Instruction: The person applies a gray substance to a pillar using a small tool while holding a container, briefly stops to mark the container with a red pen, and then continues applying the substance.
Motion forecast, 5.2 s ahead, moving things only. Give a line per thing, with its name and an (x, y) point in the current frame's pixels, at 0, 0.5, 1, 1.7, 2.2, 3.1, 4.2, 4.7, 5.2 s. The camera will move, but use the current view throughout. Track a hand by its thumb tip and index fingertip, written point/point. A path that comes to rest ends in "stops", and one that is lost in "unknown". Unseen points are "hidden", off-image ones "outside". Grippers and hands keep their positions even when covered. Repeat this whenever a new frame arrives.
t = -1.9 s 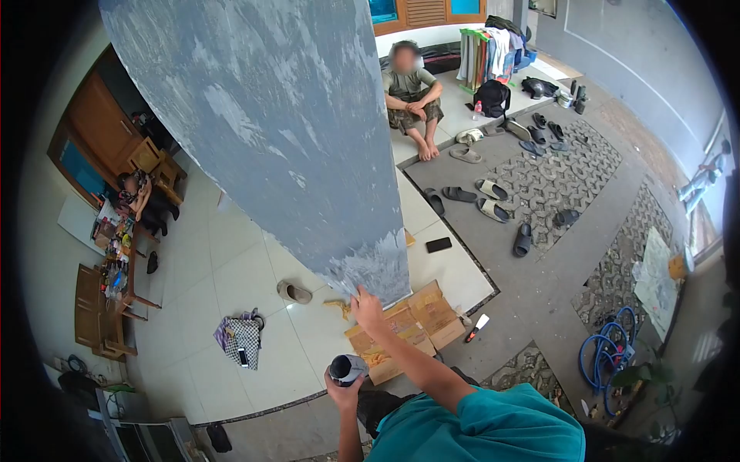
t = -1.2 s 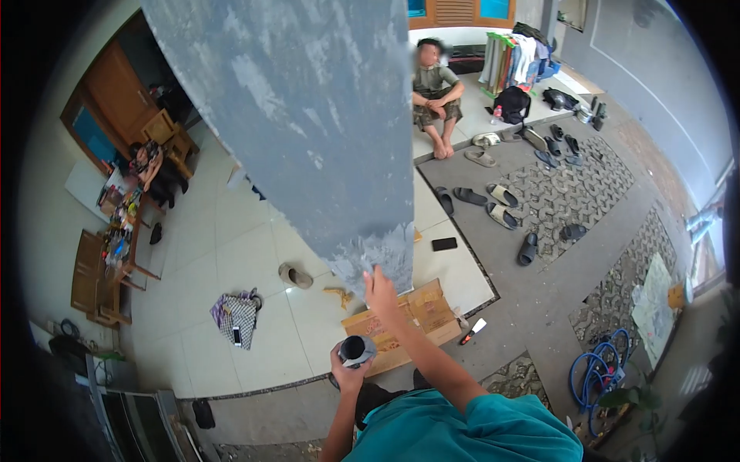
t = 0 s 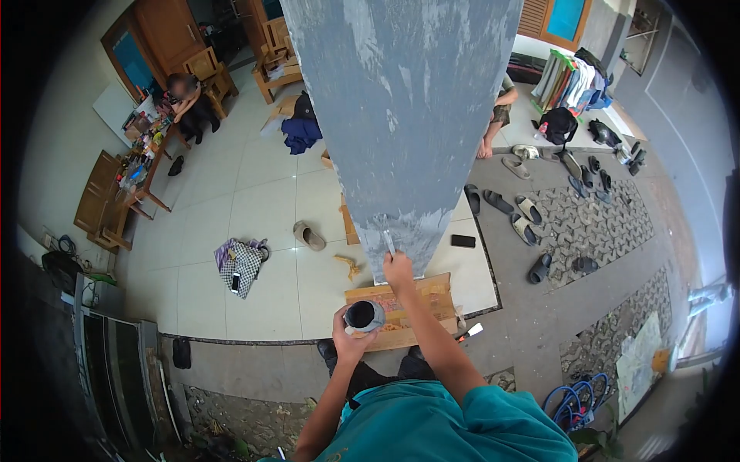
gray cut plastic paint container: (364, 316) (358, 318) (360, 321) (364, 324) (364, 324) (368, 313) (344, 319) (326, 300) (327, 305)
small paintbrush: (388, 240) (386, 248) (389, 247) (407, 242) (400, 246) (401, 245) (379, 261) (369, 263) (360, 255)
left hand: (378, 328)/(352, 308) (373, 329)/(346, 309) (373, 332)/(347, 313) (377, 334)/(351, 313) (378, 335)/(351, 314) (382, 327)/(356, 305) (358, 329)/(330, 308) (341, 311)/(312, 289) (340, 315)/(311, 294)
right hand: (388, 253)/(391, 257) (383, 263)/(388, 266) (385, 255)/(389, 256) (406, 256)/(412, 256) (399, 259)/(403, 260) (404, 262)/(408, 267) (384, 267)/(387, 265) (372, 269)/(376, 270) (368, 265)/(370, 265)

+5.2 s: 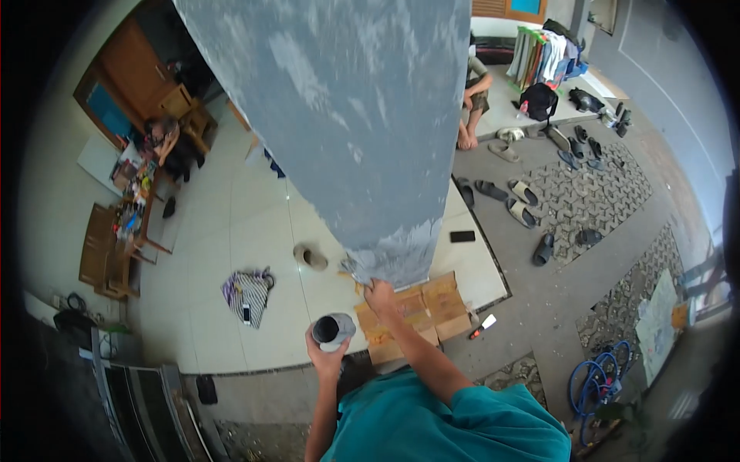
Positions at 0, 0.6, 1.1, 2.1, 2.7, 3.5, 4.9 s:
gray cut plastic paint container: (333, 331) (326, 345) (324, 337) (348, 337) (363, 345) (367, 350) hidden
small paintbrush: (358, 276) (361, 275) (371, 288) (379, 286) (391, 263) (401, 263) (426, 253)
left hand: (347, 339)/(316, 324) (342, 352)/(311, 338) (339, 346)/(309, 330) (363, 346)/(331, 329) (381, 351)/(348, 337) (384, 358)/(351, 344) unknown
right hand: (367, 284)/(370, 283) (361, 286)/(364, 288) (371, 297)/(375, 302) (382, 296)/(386, 298) (396, 270)/(399, 270) (402, 273)/(405, 274) (431, 262)/(433, 263)

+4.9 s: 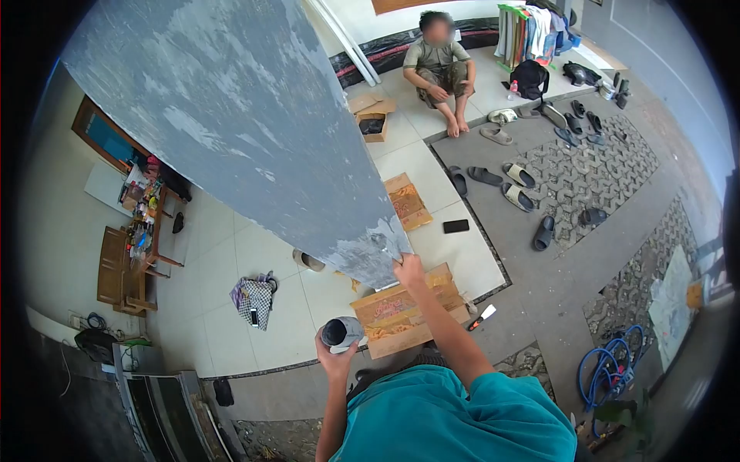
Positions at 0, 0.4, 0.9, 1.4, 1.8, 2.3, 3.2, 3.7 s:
gray cut plastic paint container: hidden (342, 331) (345, 328) (350, 330) (351, 333) (347, 336) (318, 347) (309, 352)
small paintbrush: (391, 251) (402, 248) (395, 247) (398, 244) (399, 234) (416, 251) (394, 260) (384, 252)
right hand: (395, 260)/(399, 260) (402, 257)/(407, 257) (398, 257)/(401, 259) (400, 253)/(406, 255) (403, 249)/(408, 250) (418, 263)/(426, 261) (384, 273)/(390, 277) (380, 261)/(387, 262)

